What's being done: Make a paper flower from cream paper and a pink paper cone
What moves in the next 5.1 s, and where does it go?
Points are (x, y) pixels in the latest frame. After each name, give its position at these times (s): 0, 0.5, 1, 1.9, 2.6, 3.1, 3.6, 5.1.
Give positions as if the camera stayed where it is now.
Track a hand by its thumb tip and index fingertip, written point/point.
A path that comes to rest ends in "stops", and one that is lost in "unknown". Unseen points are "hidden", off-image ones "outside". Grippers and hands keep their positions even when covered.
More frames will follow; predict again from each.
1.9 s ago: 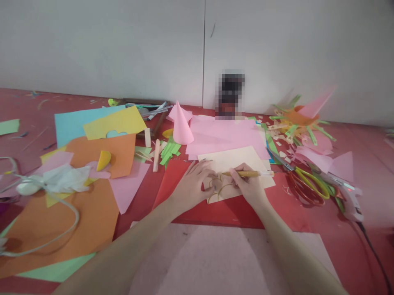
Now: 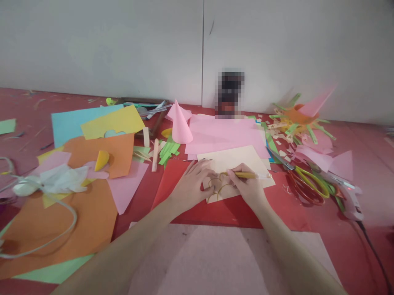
yellow marker pen: (245, 175) (245, 176) (246, 176) (245, 176) (246, 176) (247, 176) (256, 172) (252, 172)
right hand: (229, 171)/(232, 178) (228, 172)/(232, 180) (228, 172)/(231, 179) (229, 171)/(233, 179) (230, 170)/(235, 179) (230, 169)/(235, 178) (238, 165)/(242, 173) (236, 166)/(240, 175)

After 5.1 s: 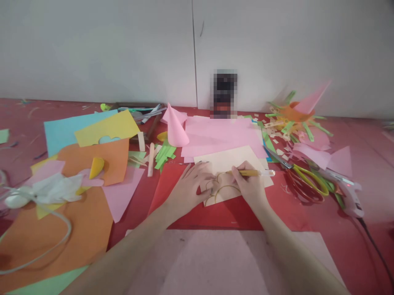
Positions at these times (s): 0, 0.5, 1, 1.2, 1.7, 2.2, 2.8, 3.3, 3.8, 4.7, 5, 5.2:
right hand: (233, 167)/(238, 176) (233, 167)/(238, 176) (235, 166)/(241, 176) (239, 166)/(244, 176) (238, 167)/(244, 177) (238, 167)/(244, 177) (236, 167)/(241, 176) (238, 167)/(243, 176) (239, 167)/(244, 177) stops

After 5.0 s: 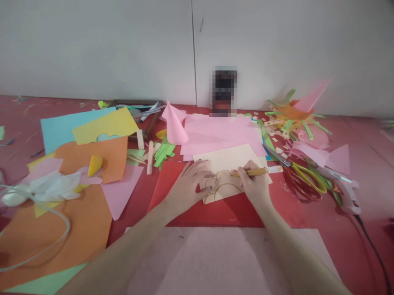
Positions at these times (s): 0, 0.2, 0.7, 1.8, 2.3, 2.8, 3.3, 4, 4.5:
right hand: (239, 167)/(246, 177) (239, 168)/(244, 177) (239, 168)/(244, 177) (238, 166)/(243, 177) (240, 168)/(244, 179) (239, 169)/(245, 179) (239, 169)/(246, 179) (239, 169)/(246, 180) (234, 164)/(238, 174)

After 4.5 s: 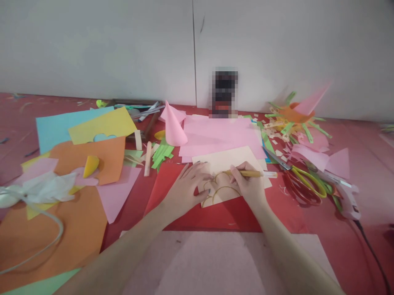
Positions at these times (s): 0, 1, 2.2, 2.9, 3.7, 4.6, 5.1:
cream paper sheet with flower drawing: (228, 175) (228, 175) (228, 175) (227, 176) (217, 184) (218, 188) (218, 188)
yellow marker pen: (251, 174) (257, 177) (256, 175) (279, 177) (274, 174) (258, 180) (257, 178)
left hand: (208, 191)/(212, 181) (208, 190)/(211, 179) (210, 191)/(211, 179) (205, 165)/(202, 152) (194, 184)/(191, 189) (214, 180)/(218, 179) (214, 181)/(217, 180)
right hand: (233, 167)/(237, 177) (240, 171)/(246, 183) (240, 172)/(247, 183) (262, 166)/(263, 178) (256, 166)/(258, 175) (241, 172)/(247, 184) (240, 172)/(246, 185)

